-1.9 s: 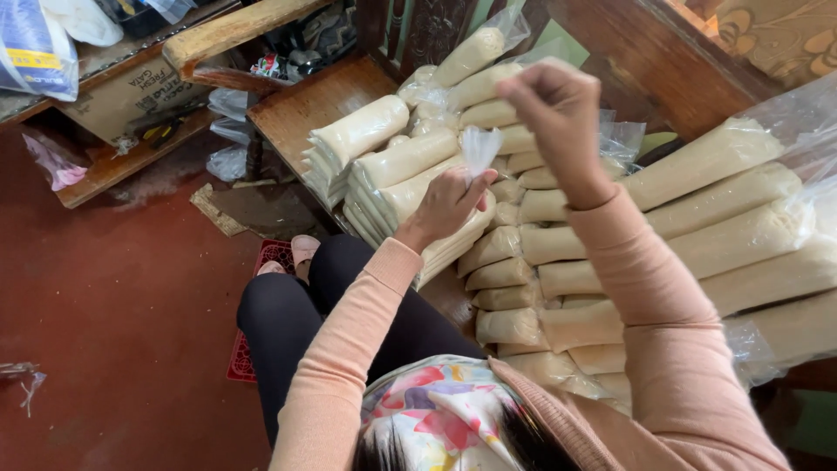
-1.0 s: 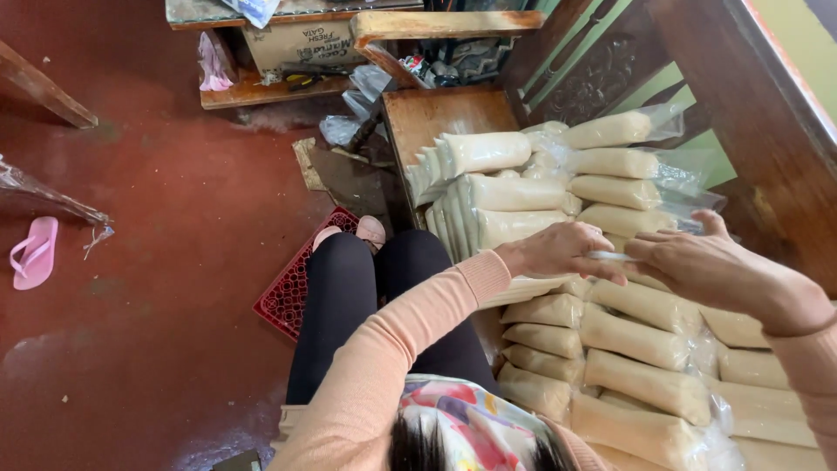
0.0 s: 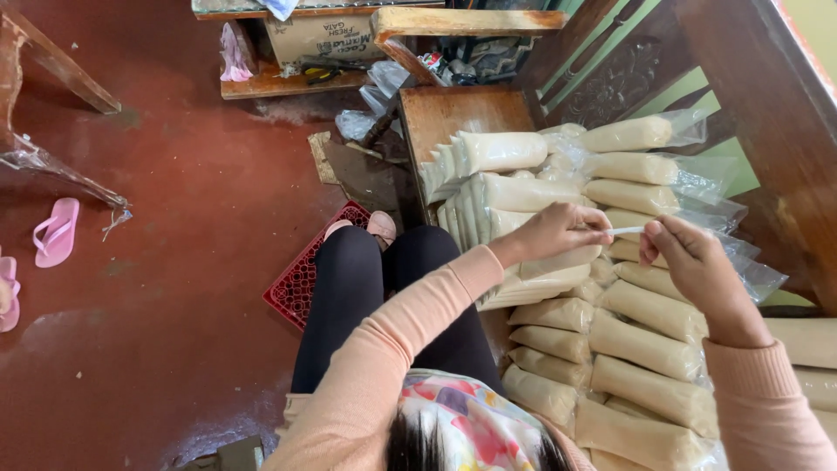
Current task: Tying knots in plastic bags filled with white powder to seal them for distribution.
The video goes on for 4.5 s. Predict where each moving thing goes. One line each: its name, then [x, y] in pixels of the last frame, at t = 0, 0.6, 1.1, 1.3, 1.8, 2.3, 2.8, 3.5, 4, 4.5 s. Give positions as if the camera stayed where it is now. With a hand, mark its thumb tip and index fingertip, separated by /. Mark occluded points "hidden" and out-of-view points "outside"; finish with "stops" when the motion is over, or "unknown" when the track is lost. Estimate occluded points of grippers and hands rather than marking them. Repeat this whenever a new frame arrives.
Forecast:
clear plastic bag of white powder: [560, 258] [560, 280] [557, 265] [563, 258] [556, 265] [553, 255] [555, 252] [541, 255] [548, 255] [555, 255]
left hand: [610, 241]/[609, 244] [619, 243]/[604, 240] [586, 241]/[586, 240] [581, 239]/[586, 241] [564, 232]/[553, 242] [558, 210]/[566, 231] [574, 229]/[565, 233] [557, 232]/[555, 230] [567, 232]/[563, 229] [580, 245]/[579, 240]
right hand: [652, 225]/[647, 255] [649, 229]/[645, 259] [588, 277]/[575, 285] [543, 257]/[531, 267] [573, 226]/[559, 208] [551, 216]/[534, 207] [571, 224]/[571, 222] [559, 241]/[572, 229] [573, 238]/[585, 226] [583, 240]/[595, 237]

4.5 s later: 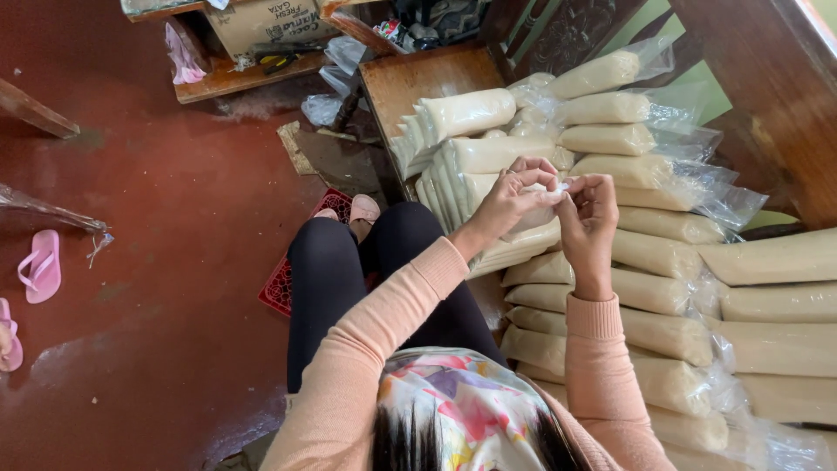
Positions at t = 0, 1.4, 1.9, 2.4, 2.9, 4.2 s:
left hand: [561, 198]/[560, 194] [544, 171]/[551, 163] [564, 192]/[561, 182] [557, 185]/[559, 183] [549, 177]/[552, 175] [546, 174]/[549, 174]
right hand: [563, 193]/[575, 189] [565, 171]/[564, 174] [569, 182]/[567, 179] [562, 185]/[564, 186] [563, 174]/[564, 168] [557, 171]/[561, 181]

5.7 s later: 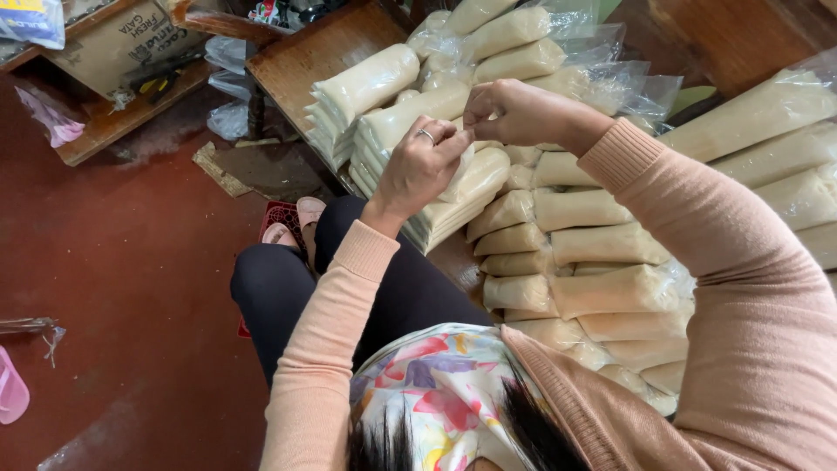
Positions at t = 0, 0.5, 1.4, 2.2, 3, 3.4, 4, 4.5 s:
clear plastic bag of white powder: [454, 170] [443, 168] [445, 174] [445, 174] [442, 189] [430, 207] [435, 220] [434, 225]
left hand: [464, 145]/[470, 137] [450, 143]/[450, 141] [455, 150]/[450, 141] [461, 152]/[456, 139] [460, 172]/[450, 169] [440, 149]/[431, 150] [461, 222]/[429, 161] [449, 203]/[424, 177]
right hand: [466, 135]/[476, 139] [462, 132]/[464, 134] [458, 135]/[464, 137] [469, 147]/[471, 140] [409, 223]/[436, 163] [412, 243]/[426, 191] [424, 232]/[424, 195] [417, 248]/[427, 220]

